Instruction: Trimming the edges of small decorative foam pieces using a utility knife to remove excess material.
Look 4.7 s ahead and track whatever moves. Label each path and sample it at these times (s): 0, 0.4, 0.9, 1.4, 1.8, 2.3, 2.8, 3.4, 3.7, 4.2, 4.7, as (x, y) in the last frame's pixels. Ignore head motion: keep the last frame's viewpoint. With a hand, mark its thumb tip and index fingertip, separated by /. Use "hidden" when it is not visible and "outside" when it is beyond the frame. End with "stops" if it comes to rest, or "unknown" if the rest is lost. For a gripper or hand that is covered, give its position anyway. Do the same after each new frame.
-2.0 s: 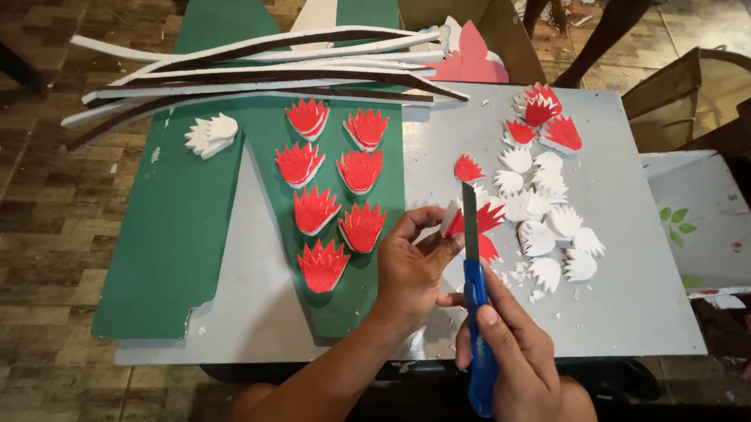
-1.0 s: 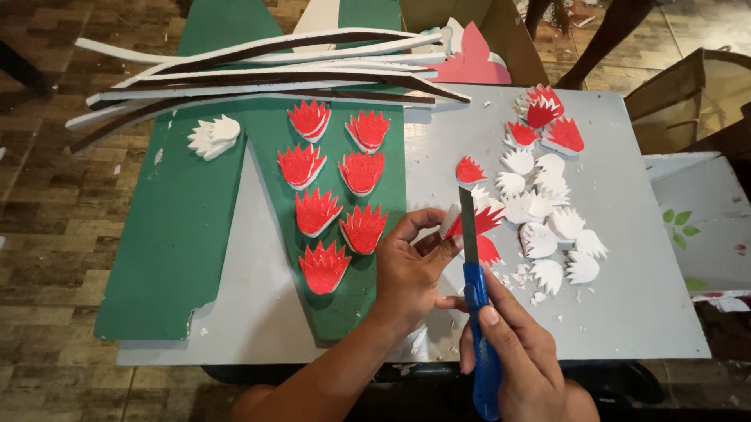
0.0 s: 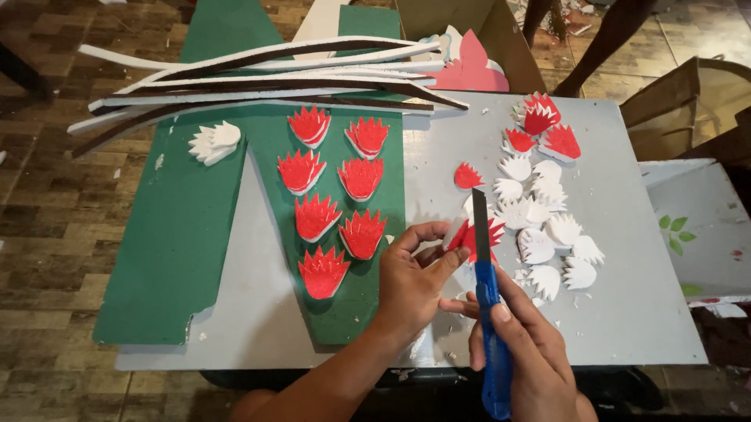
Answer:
blue utility knife: (488, 302) (484, 305) (484, 303) (483, 297) (537, 262) (537, 238) (555, 238) (546, 238) (540, 238) (501, 270) (477, 265)
large red and white foam flower: (473, 237) (471, 233) (469, 235) (474, 250) (479, 239) (492, 246) (506, 245) (472, 236) (471, 232) (455, 224) (441, 221)
left hand: (466, 251)/(450, 231) (462, 247)/(447, 230) (466, 250)/(451, 234) (472, 259)/(461, 241) (468, 255)/(444, 214) (463, 249)/(459, 233) (459, 253)/(460, 233) (459, 243)/(454, 227) (458, 245)/(454, 224) (450, 241)/(434, 229) (437, 236)/(425, 225)
right hand: (498, 307)/(485, 265) (494, 311)/(480, 267) (497, 307)/(477, 264) (496, 300)/(481, 261) (537, 291)/(557, 242) (491, 263)/(515, 230) (507, 261)/(535, 229) (549, 252)/(523, 228) (541, 256)/(516, 229) (502, 279)/(493, 241) (476, 291)/(479, 250)

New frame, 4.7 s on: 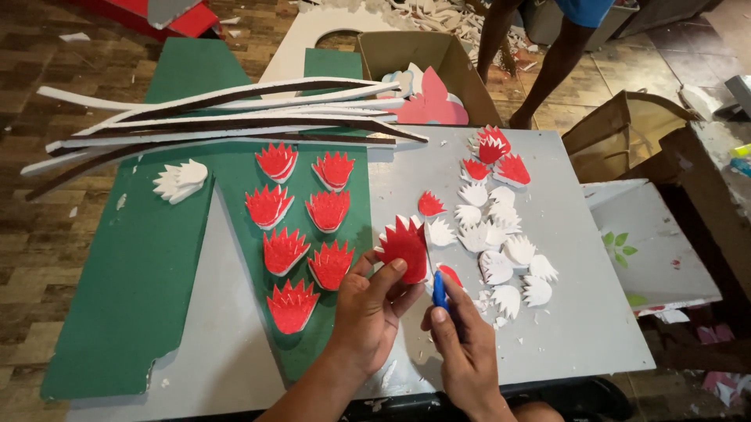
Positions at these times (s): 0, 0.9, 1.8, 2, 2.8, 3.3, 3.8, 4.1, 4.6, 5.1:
blue utility knife: (439, 288) (453, 291) (501, 267) (500, 262) (434, 306) (431, 303) (435, 302) (448, 290) (461, 295) (454, 308)
large red and white foam flower: (404, 249) (414, 259) (444, 287) (436, 281) (383, 247) (384, 249) (389, 254) (408, 269) (398, 269) (393, 270)
left hand: (400, 262)/(389, 253) (410, 273)/(400, 260) (440, 301)/(424, 279) (436, 296)/(415, 280) (395, 262)/(383, 249) (395, 264)/(380, 247) (401, 270)/(389, 248) (421, 286)/(411, 262) (414, 287)/(409, 269) (410, 284)/(405, 271)
right hand: (439, 314)/(441, 274) (456, 312)/(453, 274) (487, 279)/(468, 277) (483, 265)/(471, 270) (436, 321)/(425, 284) (435, 319)/(423, 284) (438, 316)/(423, 283) (452, 301)/(441, 270) (465, 306)/(448, 275) (451, 316)/(440, 283)

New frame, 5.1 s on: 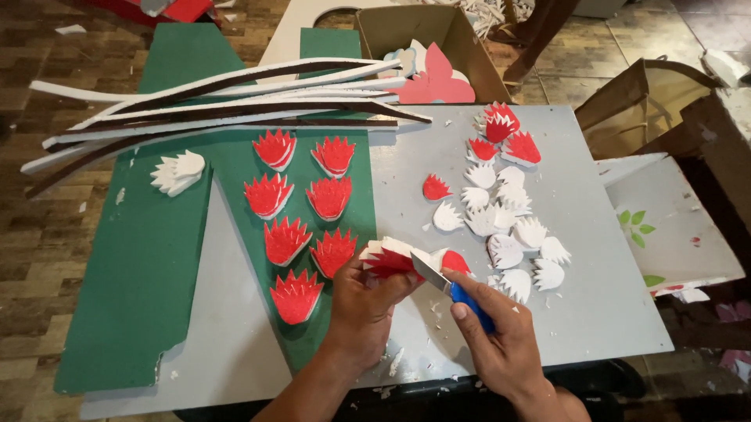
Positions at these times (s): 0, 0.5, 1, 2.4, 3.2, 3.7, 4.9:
blue utility knife: (460, 297) (461, 299) (467, 288) (454, 288) (457, 290) (469, 277) (450, 287)
large red and white foam flower: (395, 259) (397, 261) (417, 273) (396, 263) (403, 277) (413, 282) (404, 282)
left hand: (414, 273)/(408, 260) (419, 277)/(411, 262) (434, 293)/(423, 279) (406, 260)/(387, 236) (408, 266)/(409, 242) (413, 276)/(416, 243) (405, 276)/(417, 243)
right hand: (457, 305)/(445, 272) (458, 307)/(446, 275) (467, 294)/(451, 266) (462, 298)/(442, 283) (457, 305)/(449, 279) (471, 287)/(460, 264) (444, 298)/(439, 270)

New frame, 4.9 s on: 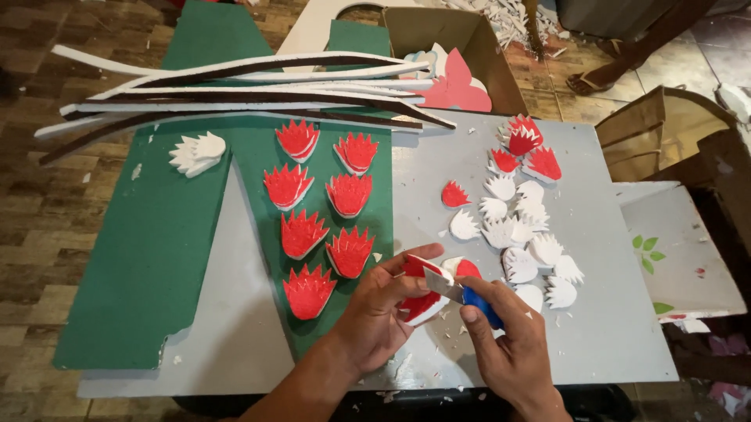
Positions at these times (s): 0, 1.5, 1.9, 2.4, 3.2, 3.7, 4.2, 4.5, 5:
blue utility knife: (472, 299) (463, 292) (465, 293) (470, 289) (470, 302) (484, 283) (494, 285) (484, 286) (464, 296)
large red and white foam flower: (424, 288) (417, 276) (419, 278) (431, 291) (425, 290) (429, 293) (429, 280) (425, 264) (415, 257)
left hand: (427, 283)/(439, 250) (428, 270)/(424, 240) (430, 272)/(422, 242) (444, 286)/(443, 258) (429, 281)/(419, 247) (435, 293)/(418, 248) (443, 286)/(420, 241) (443, 277)/(430, 262) (432, 270)/(422, 263)
right hand: (466, 309)/(461, 280) (466, 302)/(449, 279) (464, 301)/(450, 278) (471, 298)/(455, 272) (469, 308)/(457, 280) (487, 288)/(462, 270) (460, 287)/(453, 279) (480, 284)/(459, 270) (473, 298)/(445, 293)

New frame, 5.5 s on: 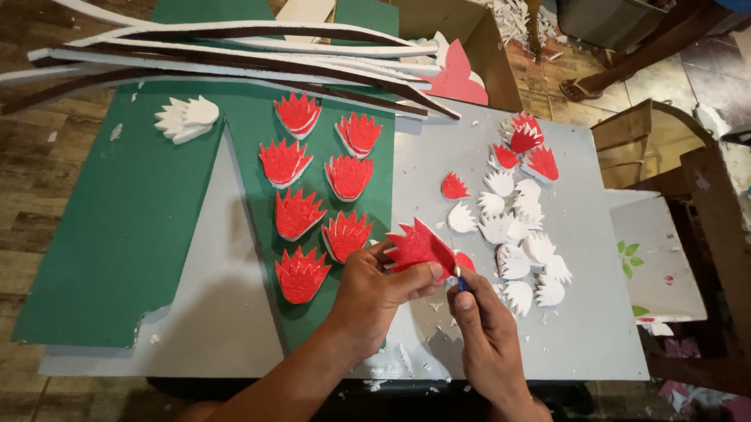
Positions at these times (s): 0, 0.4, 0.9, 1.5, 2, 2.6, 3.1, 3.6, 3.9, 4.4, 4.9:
blue utility knife: (461, 286) (462, 286) (462, 287) (470, 290) (460, 291) (461, 287) (465, 289) (465, 291) (465, 292) (493, 293) (510, 284)
large red and white foam flower: (420, 250) (420, 252) (421, 253) (422, 254) (421, 256) (421, 256) (420, 255) (423, 259) (423, 260) (430, 267) (436, 276)
left hand: (439, 267)/(431, 260) (440, 269)/(435, 258) (440, 274)/(433, 255) (442, 273)/(436, 256) (441, 274)/(434, 265) (441, 276)/(437, 262) (439, 273)/(434, 260) (441, 279)/(437, 265) (443, 282)/(438, 270) (448, 292)/(444, 277) (453, 299)/(447, 282)
right hand: (464, 299)/(451, 268) (463, 298)/(450, 269) (464, 302)/(456, 271) (480, 283)/(440, 273) (469, 294)/(435, 278) (467, 293)/(436, 274) (475, 289)/(438, 284) (471, 299)/(447, 271) (470, 299)/(446, 272) (469, 297)/(457, 273) (480, 273)/(475, 289)

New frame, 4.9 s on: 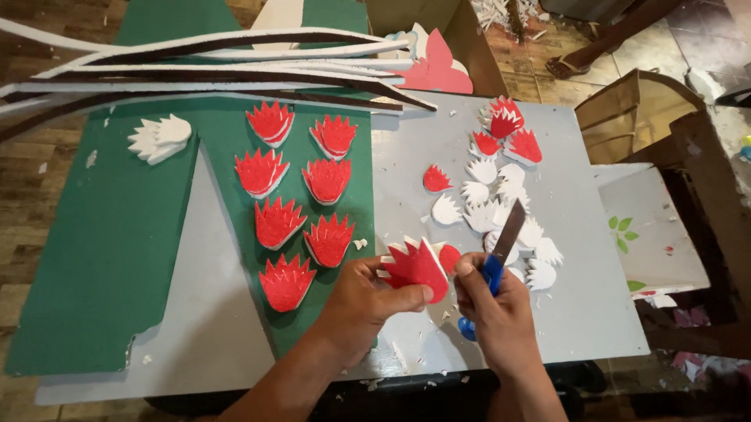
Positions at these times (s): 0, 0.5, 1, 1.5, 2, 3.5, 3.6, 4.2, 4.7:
blue utility knife: (492, 271) (487, 273) (481, 264) (497, 285) (507, 277) (433, 269) (433, 277) (488, 257) (481, 261)
large red and white foam flower: (415, 270) (405, 250) (403, 245) (417, 247) (415, 245) (353, 203) (366, 213) (429, 249) (423, 262)
small red and white foam flower: (447, 257) (447, 257) (447, 257) (447, 268) (434, 254) (364, 213) (377, 220) (430, 257) (422, 246)
left hand: (433, 292)/(428, 275) (415, 261)/(416, 261) (414, 265)/(398, 226) (412, 261)/(425, 254) (420, 258)/(420, 252) (359, 229)/(357, 221) (374, 234)/(373, 230) (417, 264)/(413, 261) (414, 255)/(410, 238)
right hand: (462, 262)/(459, 279) (456, 276)/(446, 268) (448, 275)/(465, 245) (451, 289)/(469, 271) (451, 282)/(474, 246) (404, 281)/(400, 236) (403, 292)/(397, 254) (450, 258)/(450, 240) (483, 268)/(466, 230)

